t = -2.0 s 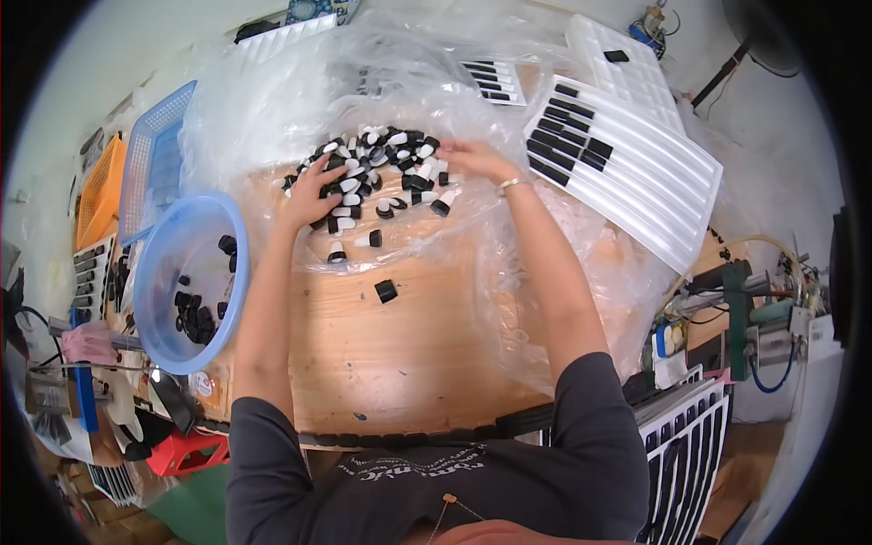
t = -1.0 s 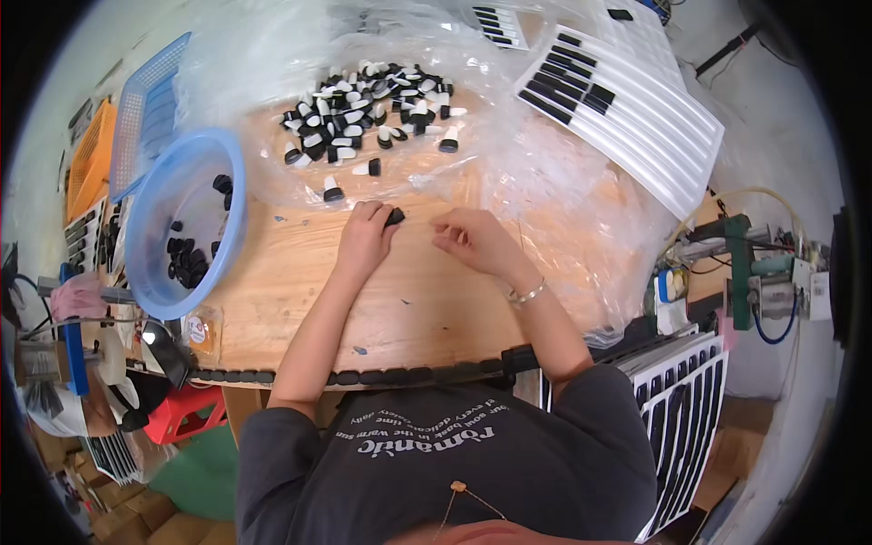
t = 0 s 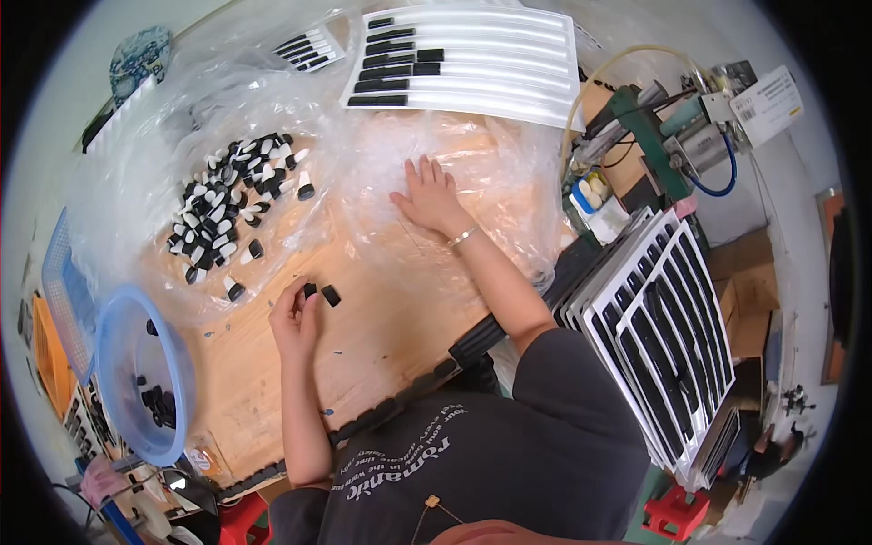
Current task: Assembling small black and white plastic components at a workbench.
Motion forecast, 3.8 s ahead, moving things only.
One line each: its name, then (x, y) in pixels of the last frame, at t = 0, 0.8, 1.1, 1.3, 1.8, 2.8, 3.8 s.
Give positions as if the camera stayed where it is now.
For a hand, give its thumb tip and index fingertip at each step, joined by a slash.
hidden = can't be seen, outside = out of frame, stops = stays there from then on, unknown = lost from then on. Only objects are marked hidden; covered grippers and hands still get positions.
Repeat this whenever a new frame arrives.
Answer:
white plastic insert: hidden hidden (553, 204) (383, 243) (320, 295) (326, 281) (302, 299)
right hand: (397, 194)/(414, 161) (563, 237)/(563, 233) (539, 214)/(543, 207) (382, 255)/(378, 242) (331, 293)/(319, 287) (323, 296)/(312, 286) (317, 303)/(320, 289)

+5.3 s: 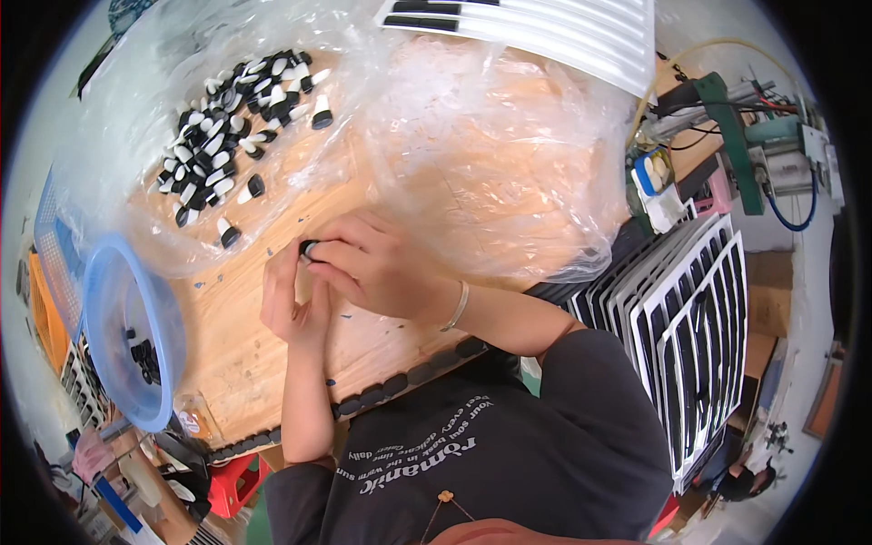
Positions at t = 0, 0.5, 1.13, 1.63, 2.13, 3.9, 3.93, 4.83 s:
black oval plastic cap: (308, 249) (280, 251) (286, 253) (295, 250) (303, 252) (312, 247) (314, 248) (306, 261)
white plastic insert: (305, 263) (280, 257) (287, 256) (296, 254) (299, 260) (307, 259) (309, 260) hidden
left hand: (316, 263)/(295, 239) (292, 259)/(263, 242) (296, 262)/(264, 241) (305, 264)/(278, 239) (311, 263)/(284, 240) (326, 258)/(298, 239) (326, 259)/(298, 240) (317, 260)/(284, 250)
right hand: (323, 268)/(320, 258) (379, 221)/(368, 192) (613, 200)/(618, 191) (586, 196)/(592, 197) (594, 191)/(598, 189) (331, 238)/(333, 233) (330, 240)/(331, 235) (322, 265)/(309, 240)

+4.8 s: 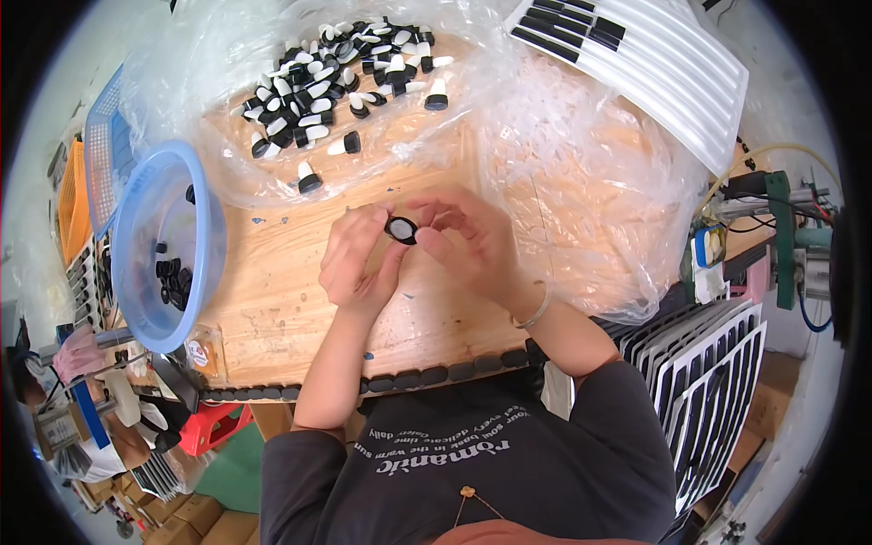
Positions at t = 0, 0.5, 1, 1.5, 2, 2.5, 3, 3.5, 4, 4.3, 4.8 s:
black oval plastic cap: (401, 229) (409, 242) (405, 222) (398, 216) (419, 232) (424, 232) (417, 240) (416, 251) (423, 231) (424, 219) (433, 211)
left hand: (406, 231)/(383, 210) (413, 242)/(408, 222) (415, 237)/(396, 199) (406, 233)/(386, 194) (425, 243)/(414, 211) (432, 252)/(421, 214) (422, 259)/(417, 220) (414, 270)/(420, 231) (420, 245)/(413, 210) (389, 218)/(388, 202) (382, 211)/(389, 208)
right hand: (418, 237)/(412, 209) (411, 243)/(405, 235) (436, 212)/(428, 206) (517, 169)/(504, 155) (439, 223)/(420, 203) (429, 226)/(414, 201) (418, 239)/(401, 208) (415, 257)/(394, 220) (424, 237)/(403, 208) (425, 229)/(408, 203) (423, 219)/(413, 203)

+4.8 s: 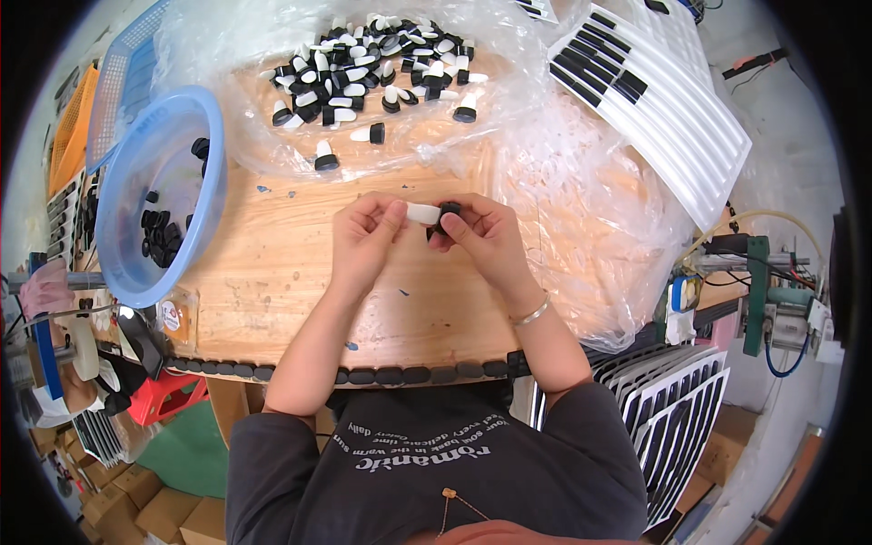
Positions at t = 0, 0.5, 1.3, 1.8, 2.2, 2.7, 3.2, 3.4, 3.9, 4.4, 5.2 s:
black oval plastic cap: (450, 215) (429, 230) (446, 214) (445, 207) hidden hidden hidden hidden hidden hidden hidden
black oval plastic cap: (432, 232) (432, 232) (432, 232) (432, 232) (435, 228) (437, 230) (436, 239) (436, 242) (436, 252) stops
white plastic insert: (422, 214) (403, 222) (419, 212) (423, 214) hidden hidden hidden hidden hidden hidden hidden
left hand: (400, 205)/(406, 203) (413, 222)/(413, 220) (409, 206)/(414, 208) (405, 207)/(402, 197) (433, 249)/(445, 226) (435, 240)/(443, 222) (443, 239)/(449, 222) (446, 239)/(452, 222) (144, 363)/(148, 369) (100, 330)/(93, 329) (266, 327)/(271, 311)
right hand: (441, 221)/(432, 204) (424, 235)/(432, 218) (441, 217)/(440, 205) (436, 220)/(435, 209) (535, 137)/(532, 124) (522, 205)/(524, 194) (471, 221)/(468, 214) (462, 233)/(458, 213) (430, 255)/(415, 242) (432, 264)/(419, 246) (432, 268)/(428, 250)

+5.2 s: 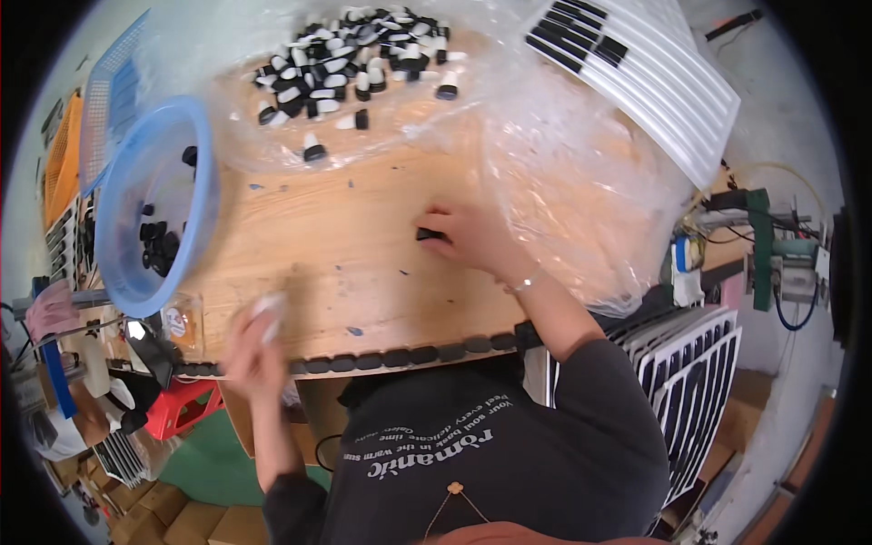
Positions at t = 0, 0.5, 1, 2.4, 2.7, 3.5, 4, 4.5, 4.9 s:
black oval plastic cap: (429, 234) (425, 243) (419, 230) (419, 205) (416, 211) (417, 213) (420, 216) stops
white plastic insert: (268, 305) hidden hidden (438, 209) (434, 214) (397, 213) (397, 221) (398, 221) hidden
white plastic insert: (270, 330) (560, 167) stops
left hand: (266, 325)/(269, 308) (457, 177)/(481, 143) (411, 243)/(416, 216) (407, 223)/(404, 207) (402, 220)/(401, 213) (400, 215)/(402, 213) (403, 228)/(403, 220) (395, 220)/(396, 216) (395, 227)/(393, 222)
right hand: (427, 247)/(421, 230) (506, 214)/(502, 193) (536, 178)/(534, 155) (424, 220)/(415, 201) (418, 227)/(416, 208) (419, 235)/(439, 205) (422, 233)/(427, 218) stops

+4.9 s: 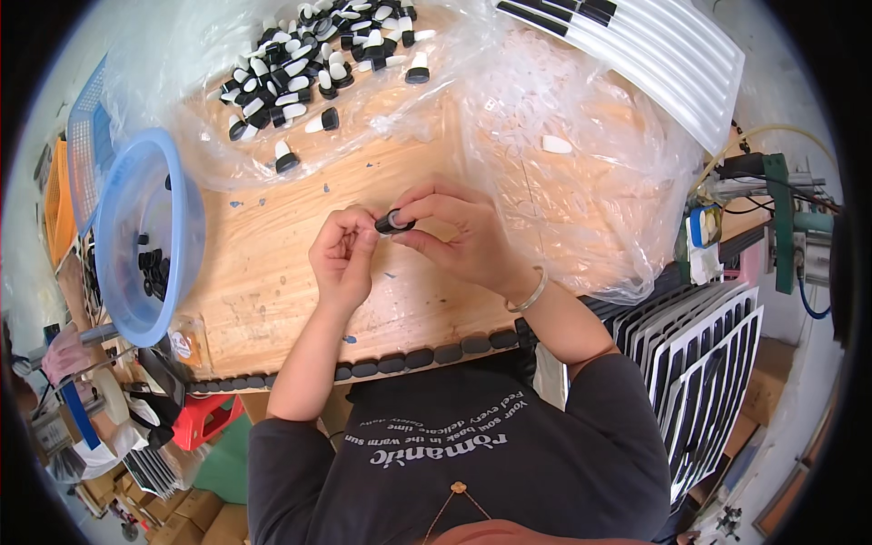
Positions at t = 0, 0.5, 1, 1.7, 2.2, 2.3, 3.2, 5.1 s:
black oval plastic cap: (391, 223) (393, 230) (388, 223) (362, 209) (339, 201) (337, 205) (360, 211) (388, 219)
white plastic insert: hidden hidden hidden (352, 223) (338, 204) (336, 208) (359, 214) (370, 223)
white plastic insert: (556, 144) (556, 144) (556, 144) (556, 144) (547, 150) (529, 151) stops
left hand: (375, 230)/(372, 225) (383, 241)/(382, 235) (388, 230)/(377, 204) (367, 220)/(350, 192) (346, 221)/(330, 184) (344, 223)/(330, 186) (362, 225)/(354, 190) (384, 232)/(368, 201)
right hand: (404, 237)/(400, 222) (403, 247)/(402, 230) (392, 245)/(394, 232) (401, 230)/(396, 205) (555, 156)/(549, 137) (564, 150)/(563, 127) (603, 133)/(617, 109) (393, 236)/(391, 203)

